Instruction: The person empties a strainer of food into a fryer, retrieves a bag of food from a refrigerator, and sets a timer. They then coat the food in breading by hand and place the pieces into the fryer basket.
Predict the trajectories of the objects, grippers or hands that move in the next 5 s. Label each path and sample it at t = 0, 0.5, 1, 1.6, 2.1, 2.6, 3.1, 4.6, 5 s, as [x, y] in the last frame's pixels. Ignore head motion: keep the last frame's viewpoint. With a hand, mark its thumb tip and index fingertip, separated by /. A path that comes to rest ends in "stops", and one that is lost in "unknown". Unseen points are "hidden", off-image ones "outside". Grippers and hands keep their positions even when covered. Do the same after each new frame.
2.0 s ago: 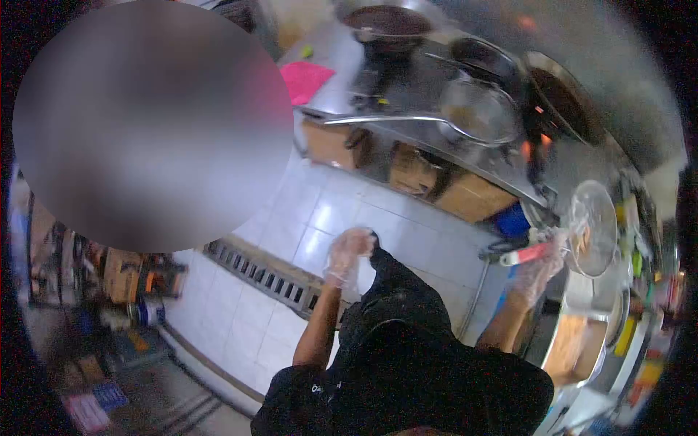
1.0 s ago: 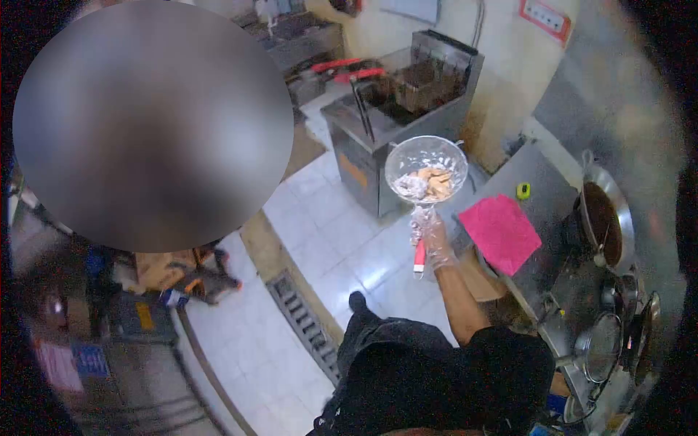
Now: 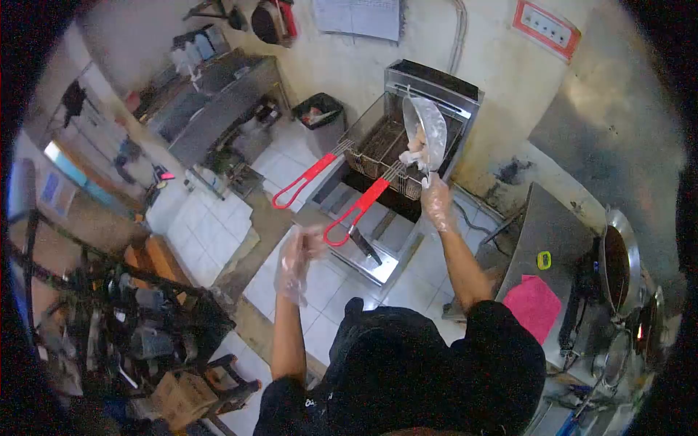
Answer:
round mesh strainer with red handle: [425, 134] [428, 126] [427, 120] [502, 259] [454, 315] [433, 374] [439, 413] outside outside
bunch of floured food pieces: [416, 150] [402, 150] [389, 156] [398, 147] [407, 176] [419, 181] [427, 210] hidden hidden
wire fryer basket with red handle: [418, 167] [403, 155] [409, 158] [414, 151] [415, 165] [416, 179] [410, 197] hidden hidden
left hand: [297, 229]/[317, 234] [359, 190]/[372, 205] [376, 198]/[378, 202] [358, 202]/[367, 213] [366, 213]/[372, 218] [386, 197]/[391, 205] [370, 227]/[367, 237] [537, 398]/[534, 400] [547, 397]/[544, 401]
right hand: [427, 182]/[430, 179] [423, 175]/[427, 172] [441, 169]/[443, 164] [466, 298]/[469, 297] [419, 339]/[417, 343] [402, 384]/[395, 387] [408, 419]/[400, 419] outside outside

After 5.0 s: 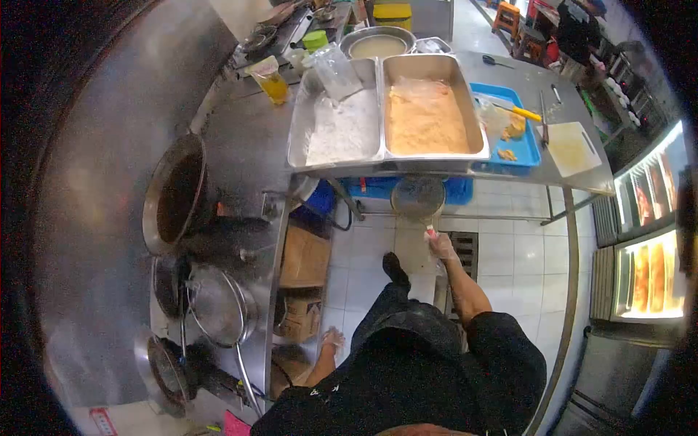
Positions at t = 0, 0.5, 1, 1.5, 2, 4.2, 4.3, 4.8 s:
left hand: [331, 320]/[339, 319] [323, 275]/[326, 276] [336, 282]/[340, 280] [327, 265]/[326, 290] [329, 289]/[327, 311] [596, 231]/[589, 237] [606, 228]/[600, 233] [674, 207]/[671, 213]
right hand: [426, 237]/[431, 239] [409, 194]/[413, 193] [407, 220]/[409, 218] [374, 254]/[367, 254] [385, 297]/[379, 301] [595, 315]/[591, 318] [594, 317]/[591, 320] [615, 290]/[612, 291]

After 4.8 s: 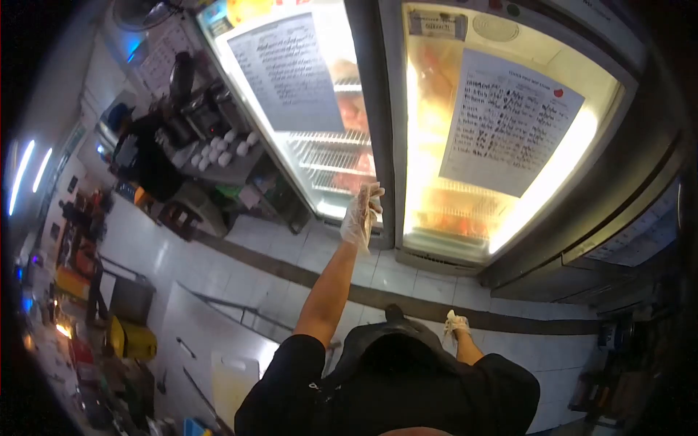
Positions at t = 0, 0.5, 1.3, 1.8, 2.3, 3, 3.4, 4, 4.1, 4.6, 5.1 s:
glass refrigerator door with paper sheet: [496, 142] [503, 149] [585, 293] [608, 233] [608, 233] [608, 233] [608, 233] [608, 233] [608, 233] [608, 233] hidden
plastic-lined tray of breadcrumbs: hidden hidden [443, 168] [443, 168] [454, 180] [452, 183] [453, 189] [478, 273] [473, 270] [451, 228] [420, 223]
left hand: [364, 190]/[377, 190] [386, 147]/[390, 155] [380, 187]/[385, 195] [410, 181]/[415, 185] [430, 163]/[437, 166] [423, 167]/[428, 165] [416, 183]/[427, 189] [442, 267]/[449, 258] [434, 269]/[444, 251] [421, 204]/[427, 212] [399, 201]/[404, 204]
right hand: [450, 313]/[448, 321] [455, 276]/[445, 288] [449, 323]/[441, 325] [467, 240]/[472, 236] [479, 178]/[483, 177] [489, 187]/[489, 186] [489, 202]/[487, 211] [486, 320]/[471, 325] [479, 314]/[468, 321] [436, 267]/[434, 274] [388, 246]/[388, 251]

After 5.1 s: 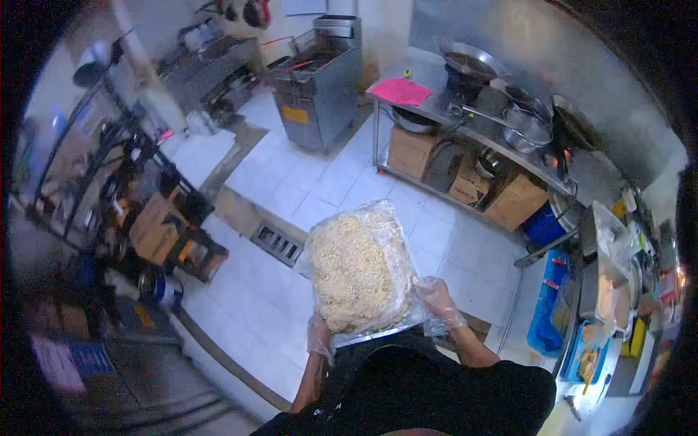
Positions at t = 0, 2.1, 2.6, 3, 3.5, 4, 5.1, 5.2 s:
lime green digital timer: [407, 74] [407, 74] [407, 74] [345, 196] [271, 220] [257, 227] stops
left hand: [328, 313]/[328, 310] [322, 319]/[316, 321] [319, 285]/[310, 287] [295, 302]/[292, 298] [255, 247]/[261, 242] [263, 250]/[262, 244] [259, 249]/[257, 243] [260, 248]/[256, 243]
right hand: [414, 286]/[416, 288] [433, 306]/[429, 297] [392, 253]/[394, 240] [350, 190]/[352, 183] [290, 214]/[288, 216] [282, 230]/[283, 226] stops

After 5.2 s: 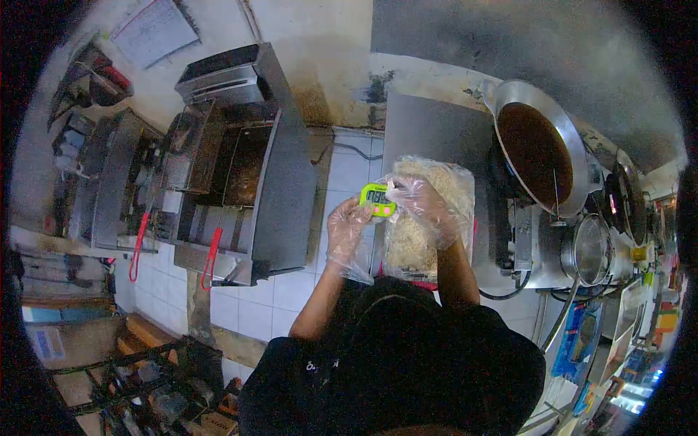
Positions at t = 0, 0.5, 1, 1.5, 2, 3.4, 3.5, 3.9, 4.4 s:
lime green digital timer: [377, 199] [378, 197] [379, 197] [428, 144] stops
breaded cutlet: hidden hidden hidden hidden hidden [439, 191] [436, 192] [446, 187] [193, 137]
left hand: [370, 210]/[361, 199] [371, 207]/[364, 196] [371, 206]/[365, 196] [352, 227]/[352, 225] [406, 216]/[398, 209] [450, 202]/[449, 187] [444, 200]/[443, 184] [370, 209]/[364, 199] [232, 254]/[229, 243]
right hand: [389, 196]/[386, 188] [390, 194]/[387, 184] [391, 192]/[389, 185] [433, 142]/[433, 136] [455, 203]/[458, 195] [451, 210]/[448, 193] [453, 210]/[447, 196] [461, 196]/[459, 187] [192, 132]/[190, 135]

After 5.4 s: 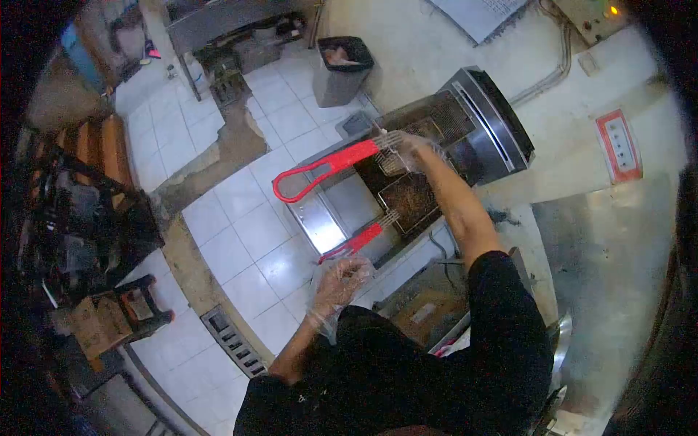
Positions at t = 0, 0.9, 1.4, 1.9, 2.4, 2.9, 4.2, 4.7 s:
breaded cutlet: [393, 160] [379, 149] stops
breaded cutlet: hidden hidden hidden [500, 325] [495, 354] [494, 361] [485, 365] [518, 273]
left hand: [366, 275]/[365, 262] [421, 295]/[422, 287] [464, 344]/[461, 337] [478, 352]/[474, 348] [500, 354]/[501, 344] [497, 362]/[497, 357] [499, 365]/[499, 360] [465, 303]/[464, 294]
right hand: [390, 154]/[395, 154] [506, 279]/[500, 274] [499, 340]/[510, 333] [501, 334]/[506, 328] [481, 361]/[490, 355] [488, 370]/[491, 362] [475, 367]/[488, 364] [519, 287]/[522, 274]

